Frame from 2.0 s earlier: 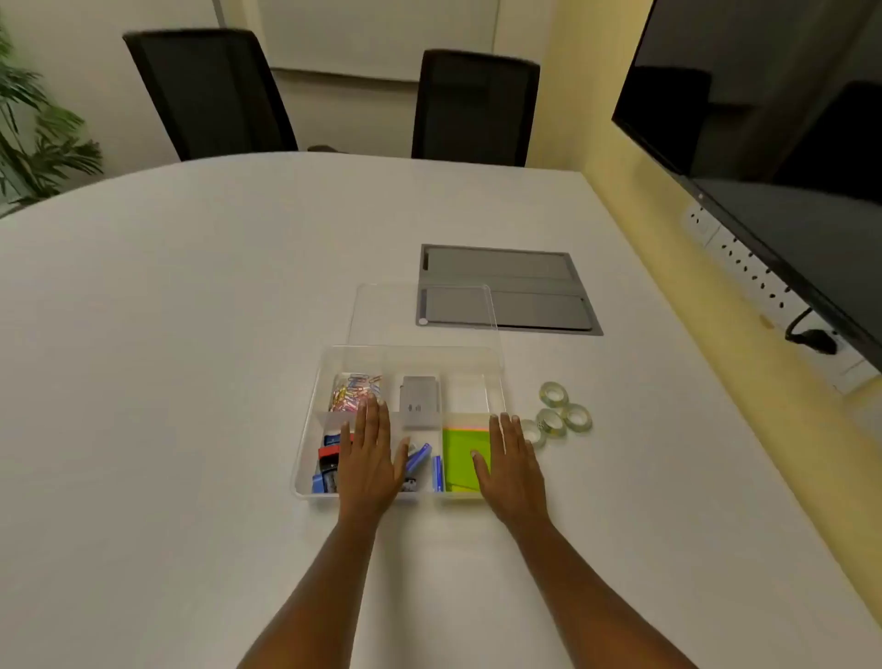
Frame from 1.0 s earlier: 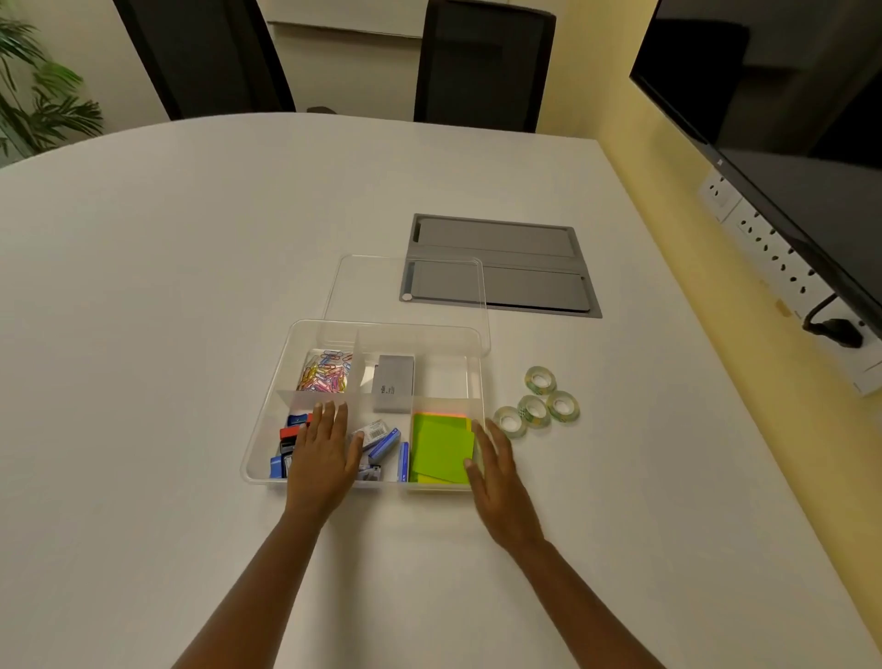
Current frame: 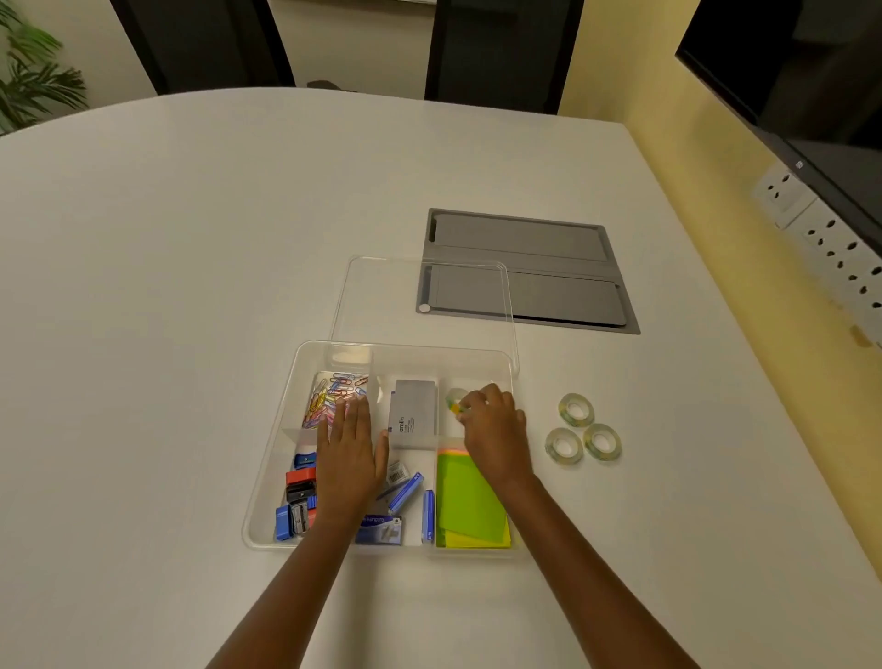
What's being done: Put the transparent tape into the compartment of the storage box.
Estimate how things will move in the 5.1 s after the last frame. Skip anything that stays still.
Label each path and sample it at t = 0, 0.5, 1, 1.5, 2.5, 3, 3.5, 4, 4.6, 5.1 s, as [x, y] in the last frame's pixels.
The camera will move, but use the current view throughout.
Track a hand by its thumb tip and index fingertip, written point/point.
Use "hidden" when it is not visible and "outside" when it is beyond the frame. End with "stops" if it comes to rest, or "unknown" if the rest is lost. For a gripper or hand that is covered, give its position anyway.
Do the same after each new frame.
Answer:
transparent tape roll: [458, 401] [459, 426] [459, 426] hidden hidden hidden hidden hidden hidden hidden
transparent tape roll: [564, 446] [558, 441] [524, 402] [460, 440] stops
transparent tape roll: [602, 441] [602, 441] [602, 441] [602, 441] [461, 421] [462, 420] [462, 420] hidden hidden hidden
transparent tape roll: [576, 410] [576, 410] [576, 410] [576, 410] [576, 410] [579, 412] [542, 400] [456, 415] [456, 435] [461, 433]
left hand: [390, 431]/[359, 395] [384, 434]/[360, 399] [384, 433]/[360, 400] [384, 434]/[360, 405] [383, 435]/[360, 407] [384, 436]/[360, 406] [382, 435]/[360, 405] [382, 434]/[359, 404] [387, 457]/[357, 421] [393, 422]/[367, 386]
right hand: [467, 407]/[466, 397] [556, 455]/[560, 439] [520, 412]/[520, 395] [537, 428]/[533, 406] [475, 412]/[474, 399] [576, 435]/[592, 417] [551, 416]/[555, 411] [470, 411]/[460, 408] [452, 443]/[463, 428] [450, 447]/[456, 414]

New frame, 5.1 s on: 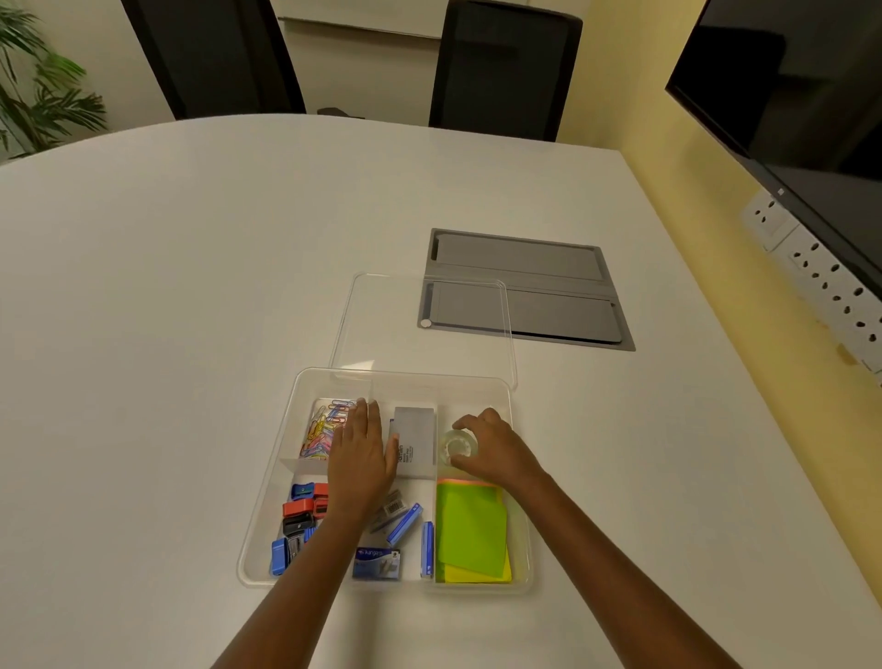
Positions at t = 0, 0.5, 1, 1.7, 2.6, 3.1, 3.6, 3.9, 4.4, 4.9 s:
transparent tape roll: [460, 444] [478, 416] [473, 418] [473, 420] [475, 426] [480, 425] [474, 427] [471, 428] [472, 418] [471, 414]
left hand: [394, 432]/[370, 397] [393, 438]/[373, 405] [392, 438]/[373, 403] [392, 436]/[374, 408] [388, 439]/[373, 412] stops
right hand: [449, 457]/[456, 425] [486, 406]/[482, 392] [470, 413]/[466, 399] [487, 405]/[480, 393] [502, 427]/[473, 409] [490, 458]/[473, 450] [491, 434]/[473, 400] [481, 432]/[467, 407] [476, 422]/[472, 390] [465, 421]/[477, 389]

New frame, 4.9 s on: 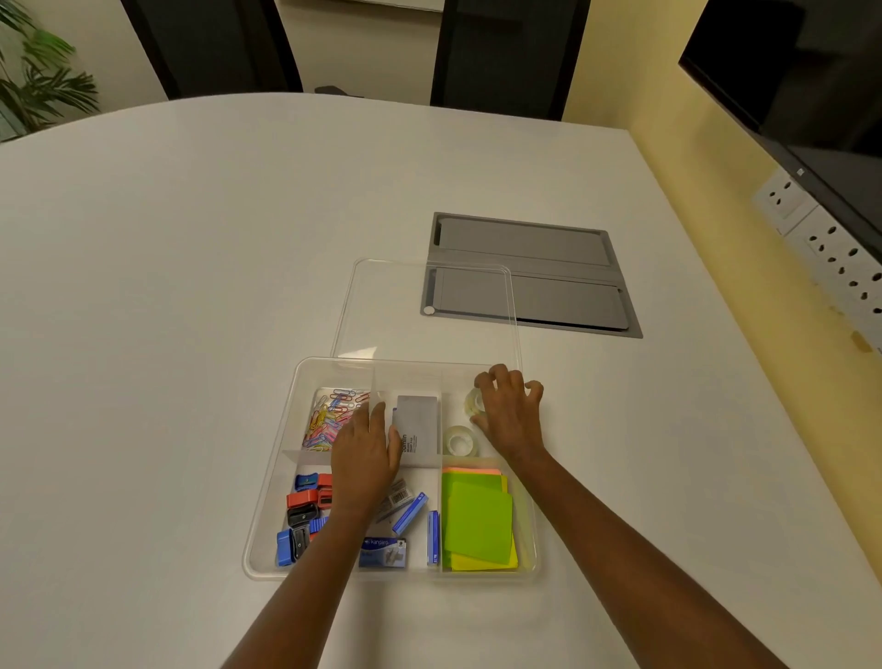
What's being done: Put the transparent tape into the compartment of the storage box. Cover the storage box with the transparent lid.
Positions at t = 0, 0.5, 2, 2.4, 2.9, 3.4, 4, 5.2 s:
transparent tape roll: [475, 403] [487, 384] stops
transparent plastic lid: [430, 312] [430, 312] [430, 312] [430, 312] [430, 312] [428, 300] [428, 223] [426, 403]
clear compartment storage box: [398, 466] [398, 466] [408, 462] [414, 441] stops
left hand: [392, 428]/[379, 404] [392, 427]/[379, 405] [304, 439]/[302, 416] [317, 424]/[303, 393] [299, 314]/[322, 330] [308, 275]/[325, 310] [320, 262]/[321, 259] [300, 400]/[304, 401]
right hand: [470, 411]/[481, 378] [468, 431]/[473, 425] [515, 437]/[527, 402] [515, 416]/[528, 382] [535, 352]/[530, 352] [516, 332]/[512, 337] [550, 288]/[541, 278] [550, 411]/[548, 392]

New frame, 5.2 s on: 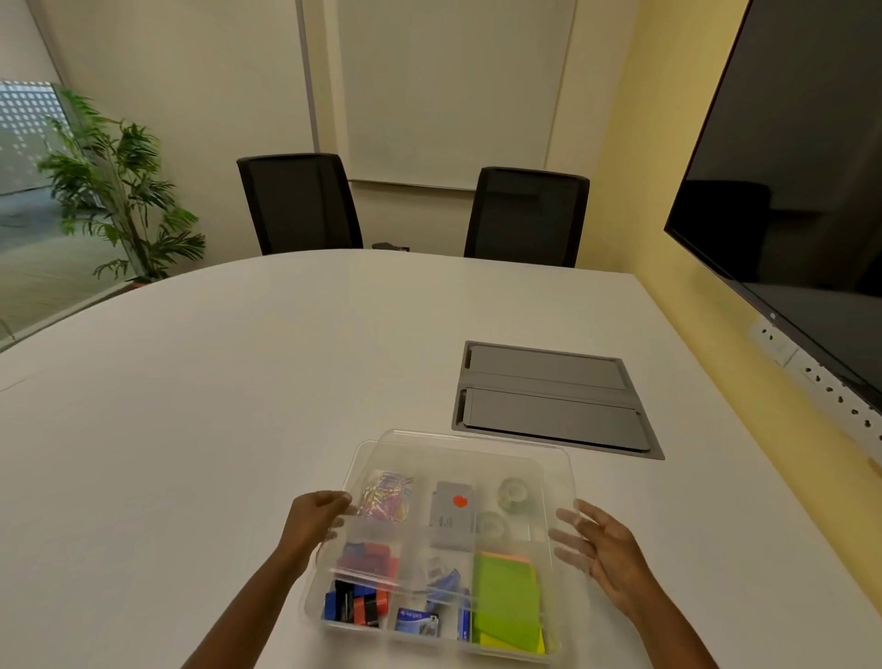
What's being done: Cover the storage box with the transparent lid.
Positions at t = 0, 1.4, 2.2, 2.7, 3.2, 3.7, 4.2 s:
transparent plastic lid: [455, 513] [437, 531] [436, 530] [437, 530] [437, 531] [437, 546] [441, 549]
left hand: [346, 499]/[348, 502] [312, 565]/[308, 578] [313, 570]/[311, 580] [312, 589]/[312, 589] [321, 538]/[319, 550] [344, 482]/[340, 487] [357, 455]/[355, 460]
right hand: [572, 524]/[570, 506] [547, 604]/[545, 635] [543, 615]/[544, 642] [538, 648]/outside [544, 544]/[545, 555] [531, 462]/[536, 477] [532, 469]/[536, 475]

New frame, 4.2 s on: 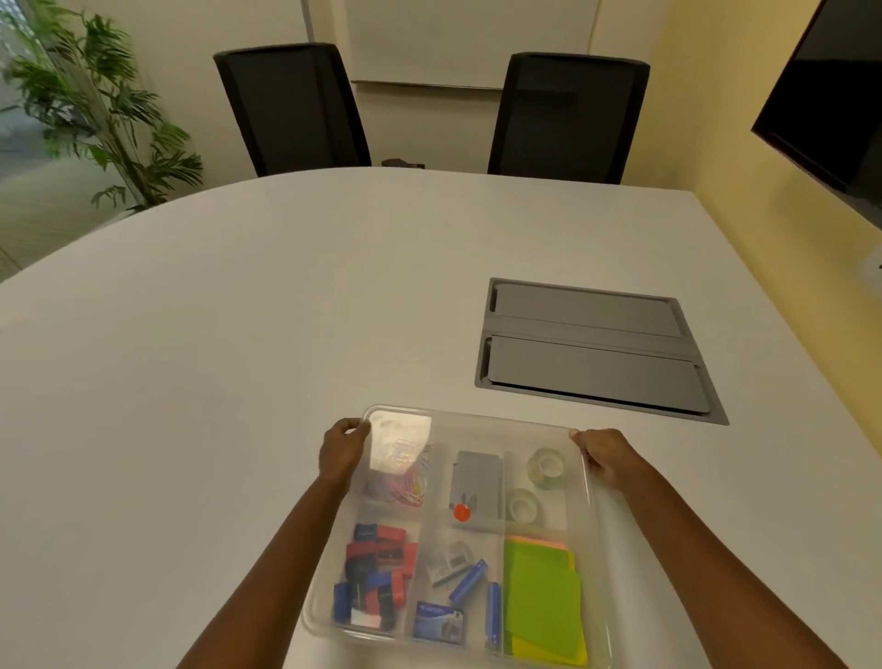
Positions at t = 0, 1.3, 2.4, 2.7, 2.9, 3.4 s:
transparent plastic lid: [463, 517] [459, 525] [461, 512] [463, 502] [467, 481] [472, 459]
clear compartment storage box: [463, 531] [463, 531] [462, 523] [464, 513] [467, 493] [472, 471]
left hand: [365, 423]/[364, 426] [364, 536]/[337, 490] [432, 625]/[421, 540] [441, 612]/[423, 542] [447, 569]/[428, 524] [455, 555]/[443, 473]
right hand: [570, 438]/[576, 447] [548, 566]/[571, 521] [468, 616]/[498, 592] [463, 608]/[494, 583] [464, 588]/[491, 508] [471, 552]/[498, 484]

